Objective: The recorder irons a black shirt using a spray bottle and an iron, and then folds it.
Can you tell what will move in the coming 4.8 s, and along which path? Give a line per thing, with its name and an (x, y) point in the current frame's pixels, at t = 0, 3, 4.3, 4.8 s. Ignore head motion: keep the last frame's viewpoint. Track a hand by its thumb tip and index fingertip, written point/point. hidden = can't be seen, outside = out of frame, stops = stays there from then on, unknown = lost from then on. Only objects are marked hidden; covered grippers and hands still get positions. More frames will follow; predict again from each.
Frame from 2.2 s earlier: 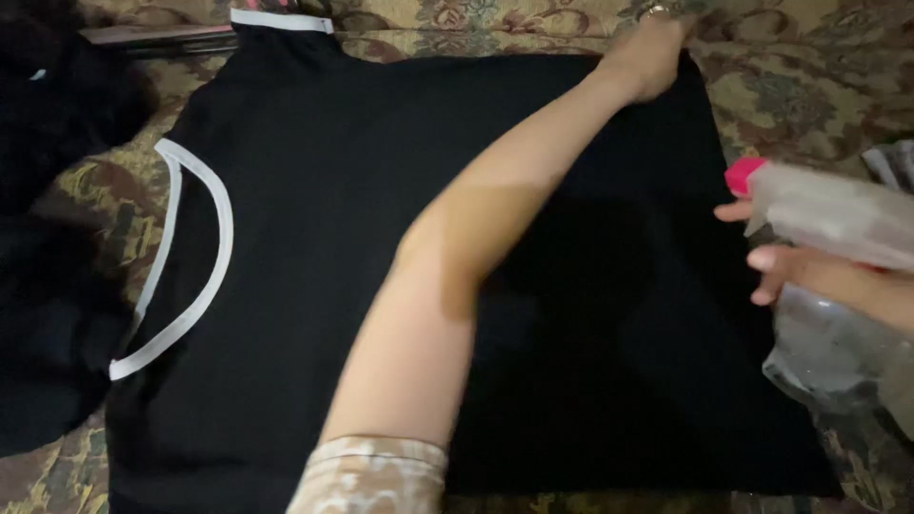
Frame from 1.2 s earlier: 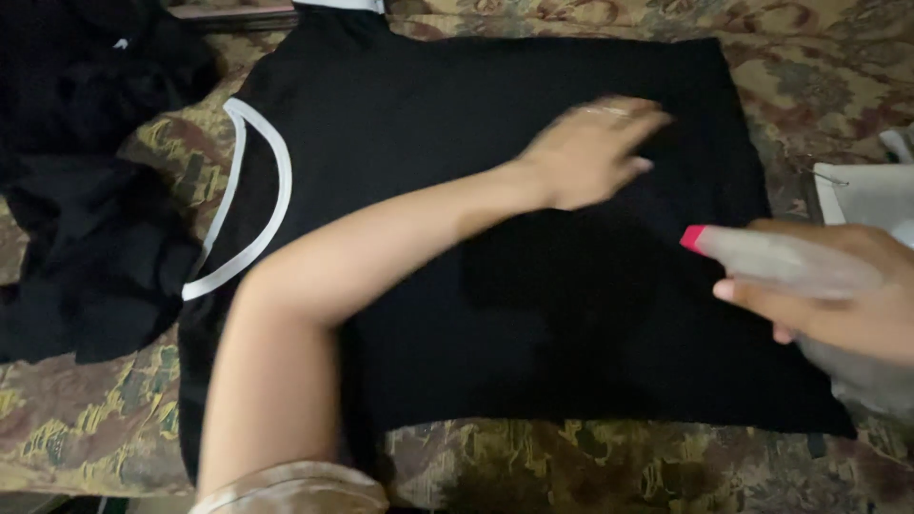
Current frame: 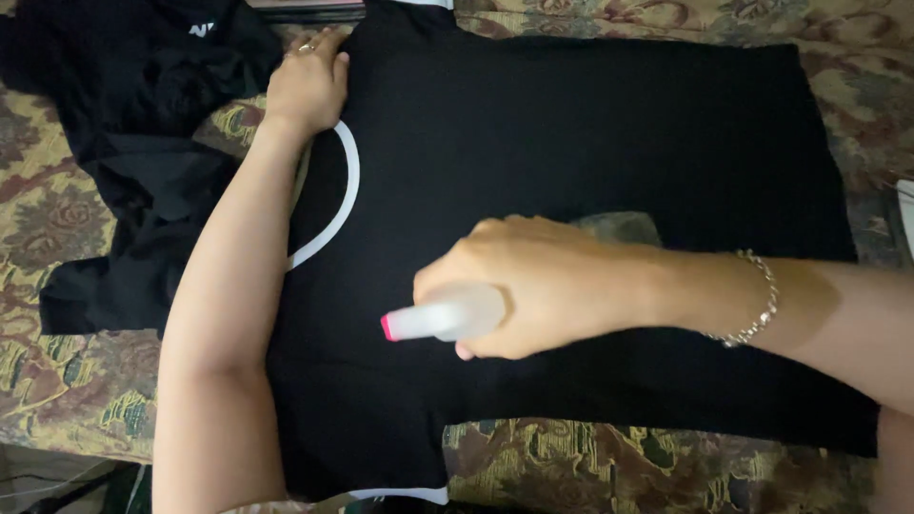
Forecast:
clear spray bottle with pink nozzle: (536, 278) (562, 17) stops
left hand: (343, 55)/(341, 29) (340, 68)/(334, 41) (410, 224)/(391, 154) (359, 214)/(336, 150)
right hand: (467, 350)/(445, 334) (591, 20)/outside (907, 283)/outside unknown

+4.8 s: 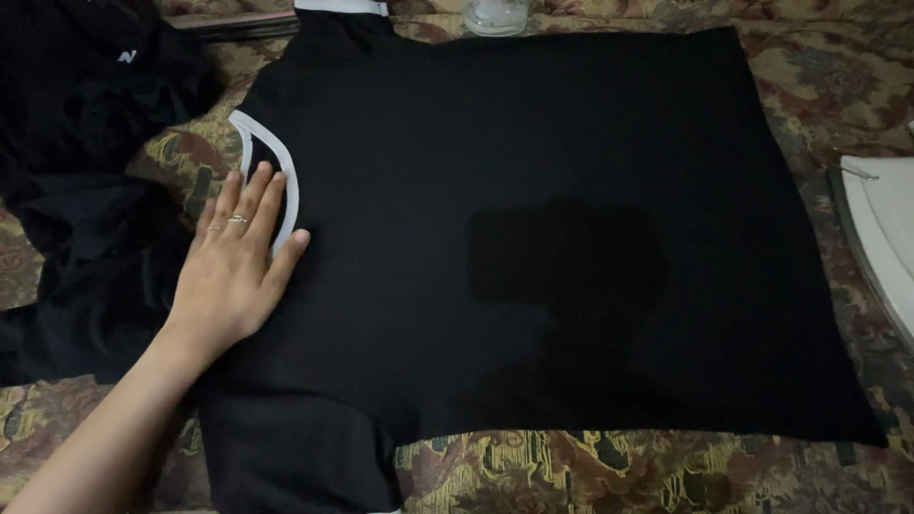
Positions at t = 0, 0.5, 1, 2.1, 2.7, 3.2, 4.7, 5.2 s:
white and orange iron: (883, 236) (700, 246) (469, 259) (398, 235) (339, 231) (415, 341) (796, 315) (713, 372)
left hand: (304, 236)/(276, 173) (294, 233)/(270, 177) (298, 238)/(240, 169) (79, 189)/(88, 156) (66, 189)/(84, 151) (49, 193)/(87, 145) (348, 292)/(325, 216) (414, 329)/(410, 242)

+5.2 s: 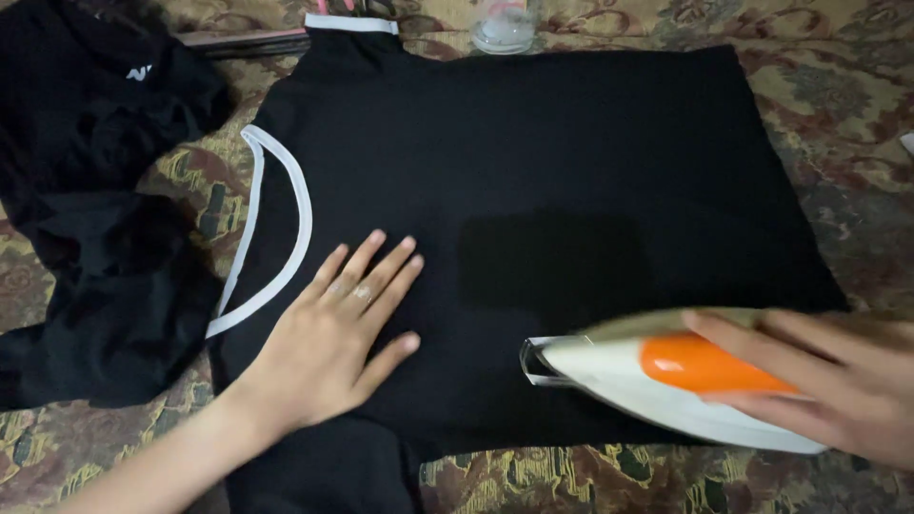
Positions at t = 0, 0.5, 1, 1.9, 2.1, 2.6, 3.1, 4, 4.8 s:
white and orange iron: (700, 377) (468, 219) (651, 140) (667, 276) (656, 169) (691, 90) (813, 122) (813, 101) (814, 154)
left hand: (410, 336)/(406, 250) (329, 110)/(330, 69) (317, 89)/(318, 58) (511, 84)/(505, 63) (498, 84)/(488, 67) (517, 85)/(491, 55) (603, 99)/(585, 63) (650, 45)/(648, 33) (724, 1)/outside
right hand: (761, 408)/(704, 377) (404, 171)/(373, 132) (616, 77)/(602, 28) (672, 268)/(637, 207) (619, 153)/(628, 92) (655, 37)/outside (784, 71)/(819, 40) (791, 40)/(837, 41) (802, 99)/(852, 59)

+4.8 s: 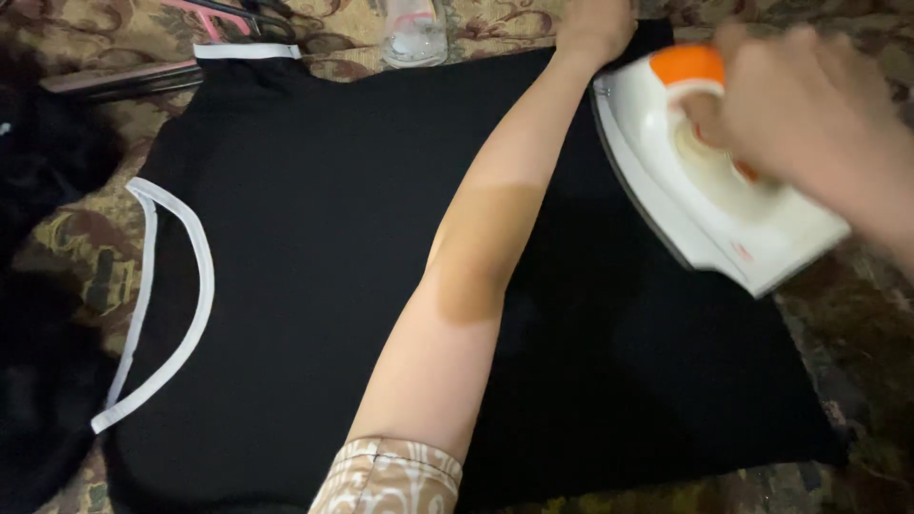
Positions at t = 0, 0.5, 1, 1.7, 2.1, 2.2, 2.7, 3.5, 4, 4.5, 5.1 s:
white and orange iron: (717, 168) (682, 99) (681, 109) (690, 311) (564, 177) (559, 174) (645, 382) (317, 441) (146, 457) (487, 400) (690, 388)
black T-shirt with white trim: (443, 278) (420, 304) (420, 304) (417, 273) (415, 257) (414, 259) (387, 300) stops
left hand: (629, 7)/outside (604, 218)/(617, 176) (689, 500)/(741, 412) (830, 462)/(827, 432) (807, 450)/(786, 441) (794, 450)/(787, 437) (434, 454)/(458, 422) (117, 418)/(101, 349) outside/(24, 333) (232, 402)/(224, 323) (248, 412)/(228, 332)
right hand: (697, 115)/(740, 71) (654, 37)/(685, 35) (632, 63)/(676, 47) (690, 304)/(651, 245) (517, 163)/(546, 89) (509, 166)/(542, 98) (666, 399)/(639, 332) (255, 466)/(282, 410) (31, 510)/(46, 486) (463, 402)/(463, 339) (672, 353)/(685, 307)

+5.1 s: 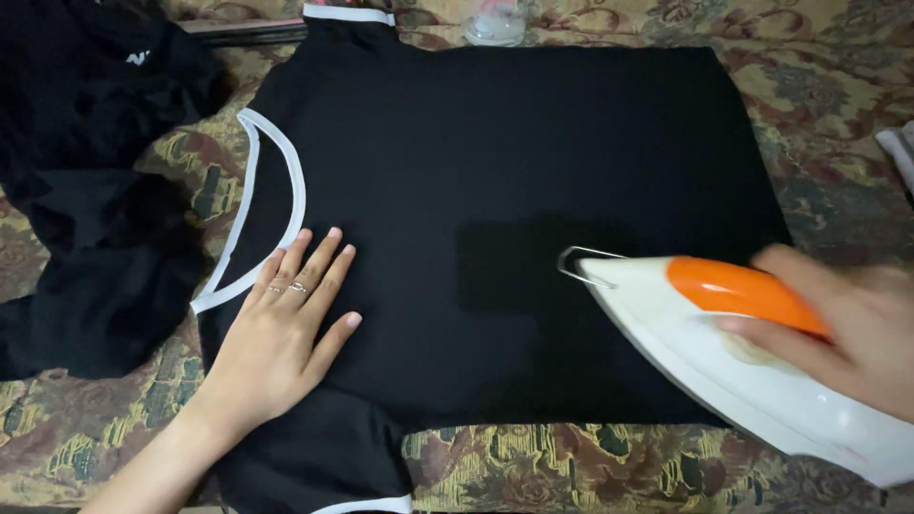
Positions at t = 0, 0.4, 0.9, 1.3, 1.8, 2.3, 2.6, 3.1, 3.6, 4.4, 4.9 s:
white and orange iron: (750, 357) (513, 253) (324, 135) (415, 161) (409, 163) (348, 123) (353, 130) (390, 184) (327, 150) (306, 157) (450, 294)
left hand: (353, 318)/(343, 246) (354, 324)/(343, 253) (353, 335)/(339, 264) (239, 130)/(249, 125) (280, 64)/(265, 66) outside (212, 43)/(221, 33) (217, 52)/(227, 41) (211, 25)/(218, 13) (207, 37)/(205, 24) (191, 41)/(197, 32)
right hand: (737, 322)/(752, 284) (451, 202)/(453, 148) (259, 52)/(242, 29) (350, 93)/(347, 46) (346, 99)/(339, 54) (283, 46)/(287, 34) (274, 51)/(272, 17) (315, 123)/(306, 79) (233, 62)/(237, 35) (215, 64)/(209, 35) (369, 262)/(336, 206)

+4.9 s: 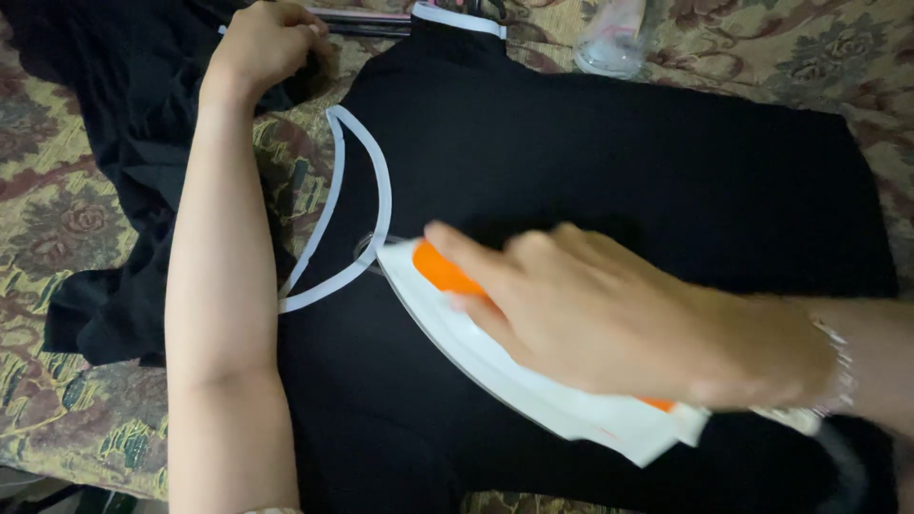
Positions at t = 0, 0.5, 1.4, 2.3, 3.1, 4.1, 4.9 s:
white and orange iron: (536, 350) (416, 378) (878, 415) (586, 185) (725, 198) (892, 334) (897, 319)
right hand: (461, 299)/(433, 230) (307, 340)/(273, 290) (873, 331)/(897, 272) (552, 94)/(562, 56) (702, 104)/(728, 71) (891, 246)/outside (913, 228)/outside

